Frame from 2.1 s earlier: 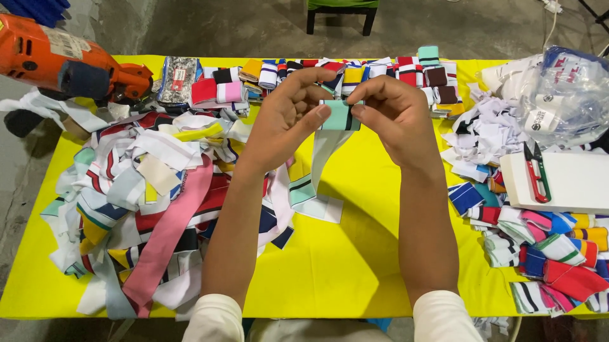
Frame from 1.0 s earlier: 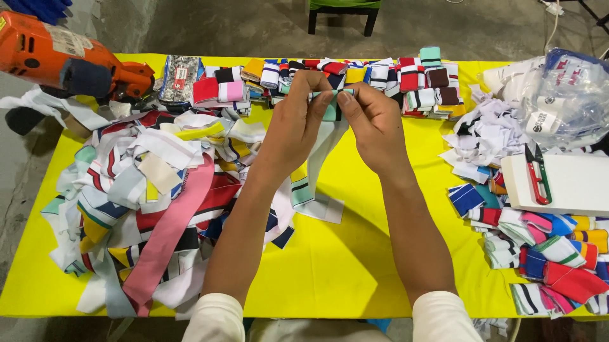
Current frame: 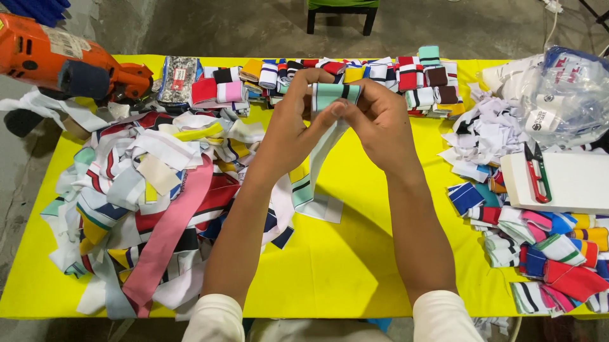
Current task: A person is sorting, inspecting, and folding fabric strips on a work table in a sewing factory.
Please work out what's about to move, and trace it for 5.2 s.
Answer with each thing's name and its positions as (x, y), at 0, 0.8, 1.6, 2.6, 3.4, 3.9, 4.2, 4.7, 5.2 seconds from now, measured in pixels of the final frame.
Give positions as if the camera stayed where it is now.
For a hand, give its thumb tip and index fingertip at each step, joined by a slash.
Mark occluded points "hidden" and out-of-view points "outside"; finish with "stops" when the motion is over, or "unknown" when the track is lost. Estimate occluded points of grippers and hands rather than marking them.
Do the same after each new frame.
mint green striped fabric strip: (333, 97) (422, 62) (342, 105) (345, 120) (344, 120) (328, 103) (284, 80) (138, 53) (111, 58)
left hand: (343, 107)/(332, 82) (334, 143)/(341, 78) (338, 118)/(338, 101) (327, 118)/(341, 103) (339, 117)/(342, 104) (320, 95)/(319, 84) (272, 72)/(270, 73) (117, 61)/(127, 61) (97, 68)/(101, 65)
right hand: (342, 103)/(334, 92) (435, 57)/(433, 61) (349, 105)/(338, 97) (355, 116)/(349, 101) (355, 113)/(349, 101) (318, 155)/(301, 144) (308, 174)/(298, 172) (329, 158)/(322, 164) (357, 129)/(356, 137)

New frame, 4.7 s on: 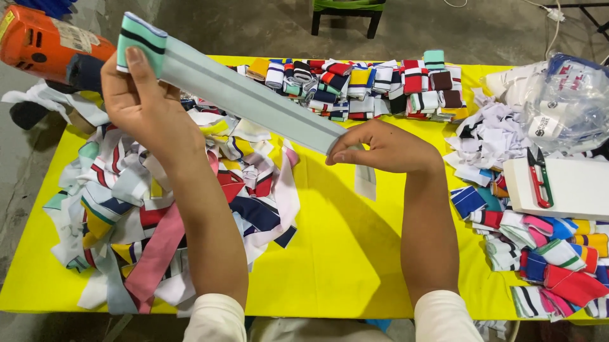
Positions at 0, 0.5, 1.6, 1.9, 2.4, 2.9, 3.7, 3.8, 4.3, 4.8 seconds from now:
mint green striped fabric strip: (152, 49) (125, 54) (348, 106) (343, 102) (338, 102) (338, 104) (336, 101) (338, 96) (337, 95) (345, 118)
left hand: (131, 57)/(141, 57) (111, 64)/(115, 60) (343, 106)/(342, 96) (341, 109)/(336, 96) (333, 96)/(333, 90) (331, 94)/(334, 92) (329, 93)/(331, 86) (334, 100)/(333, 88) (332, 102)/(327, 84) (332, 116)/(342, 102)
right hand: (335, 158)/(327, 165) (363, 131)/(361, 139) (351, 122)/(346, 102) (349, 117)/(343, 97) (345, 111)/(336, 98) (347, 104)/(333, 101) (344, 106)/(334, 96) (346, 103)/(336, 92) (343, 108)/(337, 87) (359, 115)/(348, 103)

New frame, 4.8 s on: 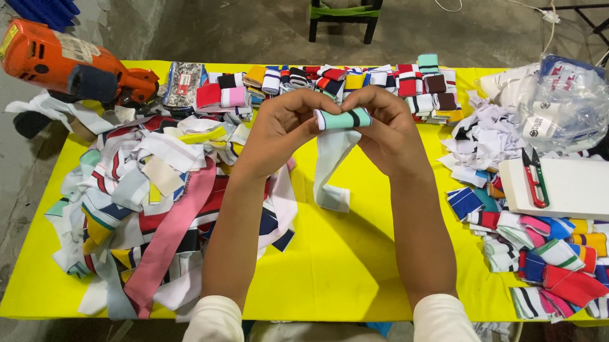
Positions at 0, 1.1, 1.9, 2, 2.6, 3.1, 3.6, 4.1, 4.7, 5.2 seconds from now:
mint green striped fabric strip: (342, 121) (334, 106) (330, 101) (327, 103) (331, 100) (341, 99) (343, 112) (343, 124) (340, 113) (337, 112)
left hand: (329, 118)/(338, 104) (330, 106)/(330, 97) (323, 100)/(324, 88) (322, 98)/(324, 87) (322, 102)/(320, 90) (331, 108)/(329, 92) (329, 115)/(331, 95) (317, 117)/(336, 105) (335, 105)/(336, 98) (332, 106)/(334, 95)
right hand: (355, 118)/(345, 106) (332, 113)/(335, 68) (339, 111)/(339, 85) (332, 116)/(346, 67) (334, 114)/(330, 99) (344, 108)/(337, 94) (345, 113)/(340, 98) (373, 113)/(351, 103) (347, 105)/(345, 94) (349, 100)/(340, 95)

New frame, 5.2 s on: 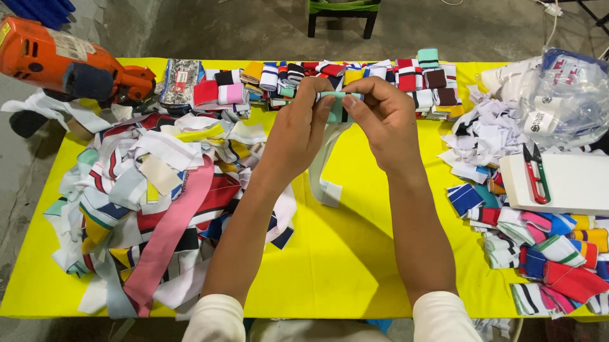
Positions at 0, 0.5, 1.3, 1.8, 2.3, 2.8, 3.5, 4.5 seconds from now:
mint green striped fabric strip: (337, 108) (333, 101) (339, 95) (341, 94) (342, 122) (342, 117) (341, 105) (333, 111)
left hand: (332, 102)/(334, 91) (327, 98)/(328, 88) (332, 102)/(330, 87) (333, 108)/(334, 88) (324, 118)/(342, 104) (332, 107)/(339, 95) (344, 121)/(339, 95) (330, 98)/(329, 90)
right hand: (349, 97)/(340, 92) (344, 101)/(335, 97) (344, 102)/(340, 92) (344, 105)/(338, 88) (366, 115)/(354, 101) (355, 107)/(352, 97) (358, 99)/(352, 91) (345, 98)/(329, 100)

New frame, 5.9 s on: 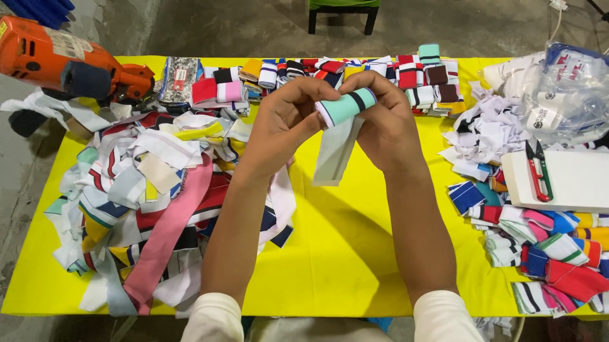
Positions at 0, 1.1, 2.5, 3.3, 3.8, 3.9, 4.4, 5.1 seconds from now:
mint green striped fabric strip: (344, 109) (330, 101) (332, 103) (339, 91) (338, 90) (342, 105) (342, 115) (338, 109)
left hand: (332, 113)/(336, 93) (324, 93)/(322, 81) (330, 98)/(329, 84) (332, 101)/(329, 82) (326, 100)/(326, 83) (331, 109)/(333, 88) (338, 124)/(340, 93) (332, 101)/(335, 91)
right hand: (358, 101)/(347, 88) (344, 96)/(336, 88) (349, 93)/(336, 97) (350, 93)/(345, 85) (342, 101)/(339, 83) (353, 104)/(345, 87) (364, 108)/(352, 99) (351, 97)/(343, 89)

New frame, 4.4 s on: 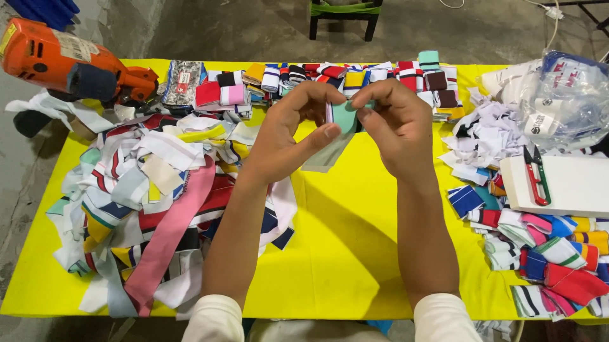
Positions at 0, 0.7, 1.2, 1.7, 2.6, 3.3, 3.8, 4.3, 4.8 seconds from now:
mint green striped fabric strip: (343, 119) (339, 113) (340, 109) (341, 96) (333, 113) (335, 103) (325, 97) (335, 110) (337, 103)
left hand: (340, 127)/(341, 97) (333, 105)/(336, 95) (336, 106)/(334, 93) (332, 104)/(333, 91) (316, 102)/(332, 88) (333, 103)/(340, 86) (317, 93)/(318, 79) (305, 103)/(322, 87) (325, 106)/(329, 93)
right hand: (364, 111)/(353, 103) (352, 101)/(344, 94) (353, 100)/(345, 95) (350, 98)/(346, 90) (353, 106)/(346, 94) (331, 106)/(343, 58) (336, 107)/(330, 91) (361, 101)/(350, 87) (349, 96)/(346, 78)

